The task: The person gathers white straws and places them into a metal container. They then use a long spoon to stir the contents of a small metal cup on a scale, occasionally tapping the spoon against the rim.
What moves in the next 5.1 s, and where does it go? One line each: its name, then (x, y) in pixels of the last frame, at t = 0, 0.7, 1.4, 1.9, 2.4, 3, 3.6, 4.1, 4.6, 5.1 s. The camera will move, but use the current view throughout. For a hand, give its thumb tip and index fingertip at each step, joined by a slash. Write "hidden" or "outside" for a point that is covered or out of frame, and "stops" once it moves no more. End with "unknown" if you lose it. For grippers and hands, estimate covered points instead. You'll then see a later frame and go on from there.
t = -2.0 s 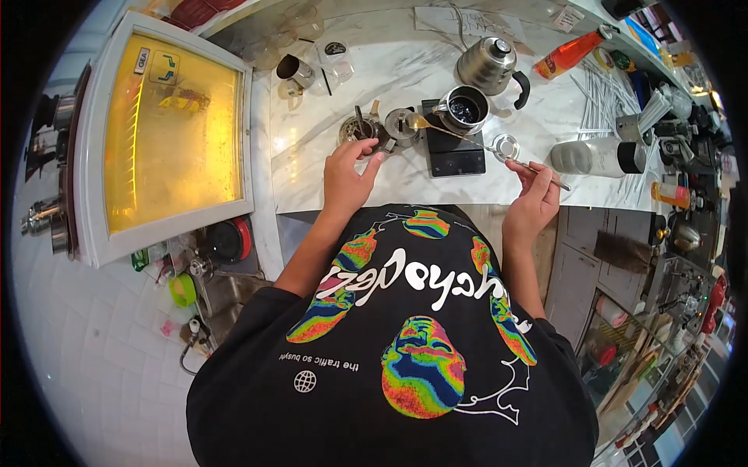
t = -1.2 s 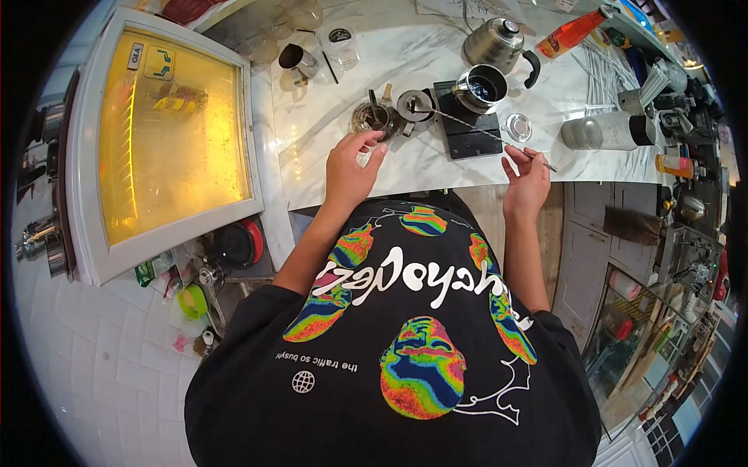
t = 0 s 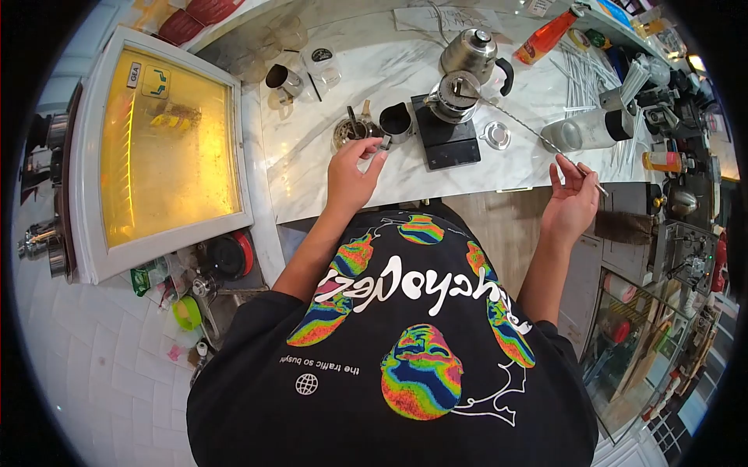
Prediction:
long twisted bar spoon: (528, 130) (532, 120) (554, 104) (546, 100) (542, 81) (544, 77) (553, 84) (550, 83) (546, 85) (539, 82)
left hand: (383, 155)/(379, 141) (432, 107)/(420, 87) (433, 99)/(427, 100) (432, 99)/(426, 99) (432, 99)/(427, 98) (431, 100)/(427, 100) (431, 98)/(429, 101) (430, 93)/(429, 96) (432, 94)/(429, 97) (426, 97)/(424, 100)
right hand: (594, 174)/(579, 163) (591, 139)/(574, 134) (608, 116)/(587, 109) (583, 107)/(564, 105) (573, 79)/(555, 82) (579, 69)/(560, 70) (606, 92)/(582, 86) (608, 92)/(593, 86) (602, 90)/(588, 85) (599, 89)/(587, 86)

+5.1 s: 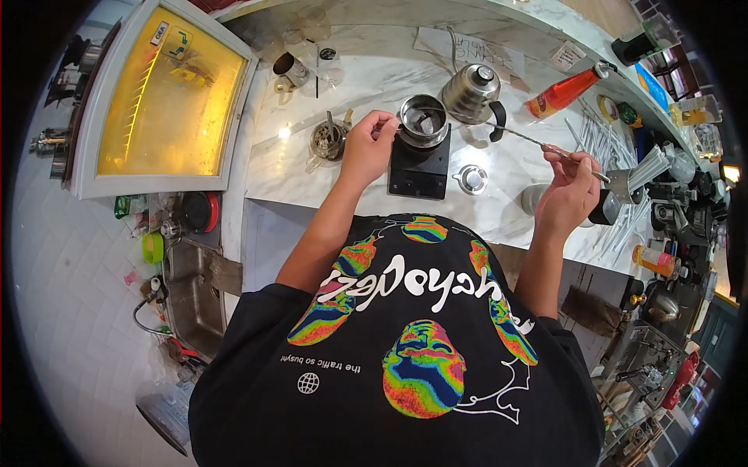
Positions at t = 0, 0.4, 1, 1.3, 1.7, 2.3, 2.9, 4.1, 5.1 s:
long twisted bar spoon: (514, 133) (503, 129) (481, 133) (477, 132) (472, 142) (439, 139) (430, 88) (451, 28) (442, 20)
metal phin coffee filter cup: (422, 119) (382, 115) (365, 130) (364, 131) (364, 130) (368, 131) (379, 98) (393, 50) (393, 59)
round metal filter press disc: (422, 121) (382, 116) (365, 131) (364, 132) (364, 132) hidden hidden hidden hidden
small steel pitcher: (356, 142) (356, 142) (356, 142) (356, 142) (356, 142) (354, 147) (363, 91) (383, 20) (374, 32)
left hand: (395, 122)/(395, 123) (354, 122)/(356, 123) (341, 141)/(343, 141) (342, 143)/(344, 144) (343, 142)/(344, 141) (353, 157)/(352, 156) (370, 125)/(371, 128) (392, 76)/(387, 79) (393, 84)/(388, 89)
right hand: (586, 159)/(571, 152) (577, 159)/(563, 153) (555, 154)/(541, 149) (552, 152)/(536, 148) (542, 161)/(525, 156) (493, 151)/(474, 148) (473, 97)/(459, 97) (502, 26)/(487, 28) outside/(477, 10)

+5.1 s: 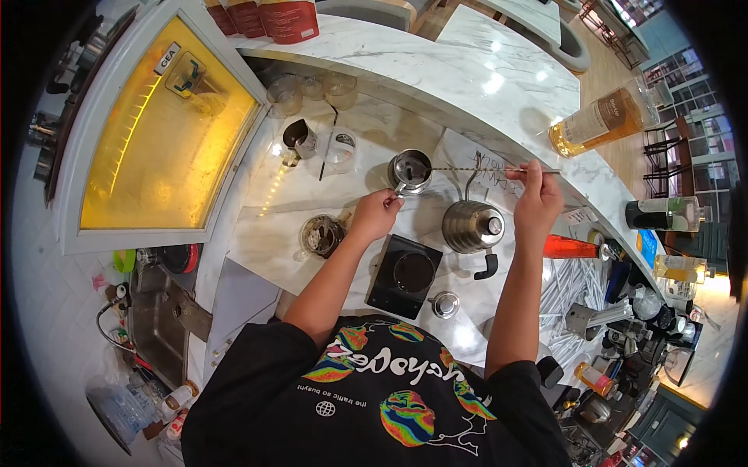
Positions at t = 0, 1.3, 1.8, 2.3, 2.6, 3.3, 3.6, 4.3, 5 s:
long twisted bar spoon: (479, 169) (478, 155) (458, 139) (455, 136) (458, 140) (444, 132) stops
metal phin coffee filter cup: (410, 170) (420, 187) (418, 188) (416, 188) (416, 188) (414, 190) stops
small steel pitcher: (407, 184) hidden hidden hidden hidden hidden hidden (402, 205) (402, 205)
left hand: (402, 201)/(395, 202) (415, 219)/(406, 218) (407, 219)/(402, 219) (402, 218)/(399, 221) (399, 219)/(397, 212) (400, 218)/(403, 222) (395, 217)/(396, 215) (382, 230)/(376, 213) (349, 280)/(350, 264)
right hand: (535, 162)/(519, 168) (489, 144)/(481, 155) (456, 135)/(453, 149) (450, 137)/(449, 148) (453, 141)/(453, 152) (436, 137)/(437, 150) (429, 140)/(432, 149) (449, 151)/(450, 156) (410, 295)/(439, 260)

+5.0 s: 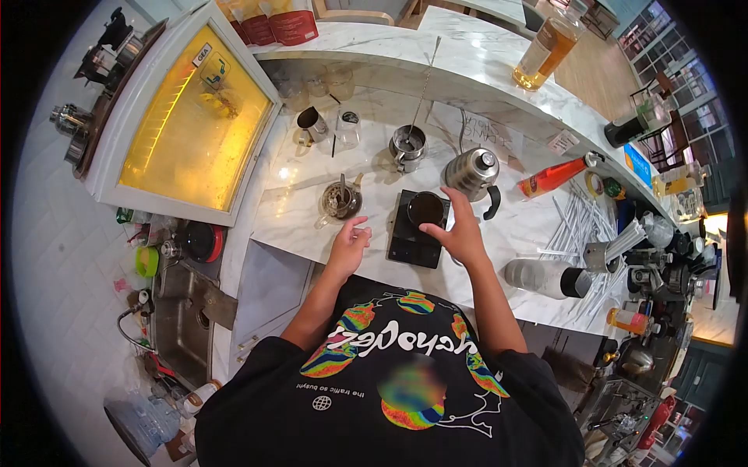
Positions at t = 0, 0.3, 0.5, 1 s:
left hand: (368, 230)/(367, 218) (355, 248)/(356, 237) (338, 256)/(339, 245) (291, 230)/(288, 221)
right hand: (425, 225)/(444, 187) (416, 230)/(433, 189) (416, 231)/(436, 192) (400, 217)/(424, 175)

